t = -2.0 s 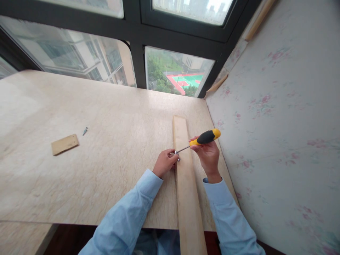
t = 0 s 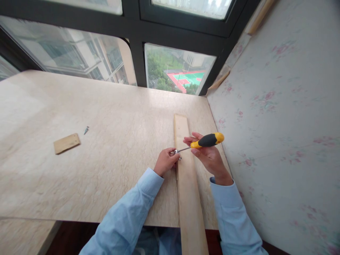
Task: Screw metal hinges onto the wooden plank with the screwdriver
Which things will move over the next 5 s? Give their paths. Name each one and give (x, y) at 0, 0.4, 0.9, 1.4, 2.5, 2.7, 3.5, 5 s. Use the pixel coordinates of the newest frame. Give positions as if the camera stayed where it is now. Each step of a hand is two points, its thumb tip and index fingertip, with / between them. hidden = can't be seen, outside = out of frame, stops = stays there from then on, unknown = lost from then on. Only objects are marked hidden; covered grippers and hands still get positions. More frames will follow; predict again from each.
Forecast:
yellow and black screwdriver: (203, 142) (205, 144) (214, 142) (212, 143) (212, 143) (212, 143) (204, 142) (207, 149)
right hand: (191, 149)/(191, 134) (191, 148)/(194, 145) (204, 146)/(201, 144) (201, 147)/(198, 145) (201, 149)/(198, 145) (202, 149)/(198, 145) (201, 148)/(193, 134) (197, 157)/(201, 144)

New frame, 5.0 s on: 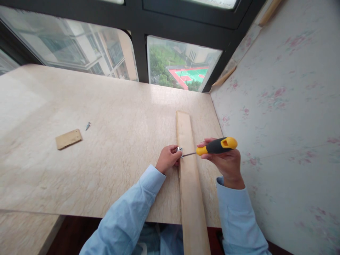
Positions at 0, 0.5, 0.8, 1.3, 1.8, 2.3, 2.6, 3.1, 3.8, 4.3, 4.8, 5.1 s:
right hand: (201, 156)/(206, 142) (220, 153)/(222, 132) (220, 162)/(221, 130) (217, 162)/(217, 134) (206, 164)/(216, 135) (196, 152)/(210, 139) (212, 156)/(215, 128) (206, 155)/(204, 125) (213, 156)/(212, 126) (220, 157)/(214, 136) (221, 156)/(210, 134) (208, 159)/(210, 124)

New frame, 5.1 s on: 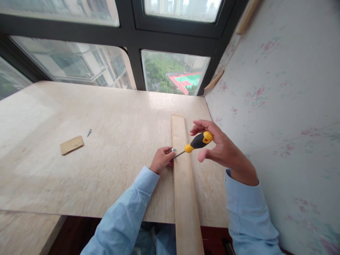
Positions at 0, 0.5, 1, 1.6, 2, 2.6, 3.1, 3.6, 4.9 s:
right hand: (191, 155)/(193, 124) (188, 146)/(194, 119) (186, 148)/(196, 133) (188, 155)/(192, 127) (190, 151)/(193, 133) (188, 150)/(194, 131) (187, 154)/(194, 139) (189, 152)/(195, 138) (195, 153)/(188, 128)

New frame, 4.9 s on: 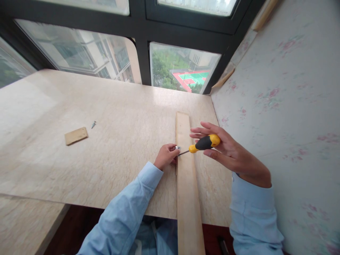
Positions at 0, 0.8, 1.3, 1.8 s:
right hand: (205, 151)/(199, 125) (195, 147)/(206, 137) (203, 151)/(198, 132) (206, 150)/(198, 133)

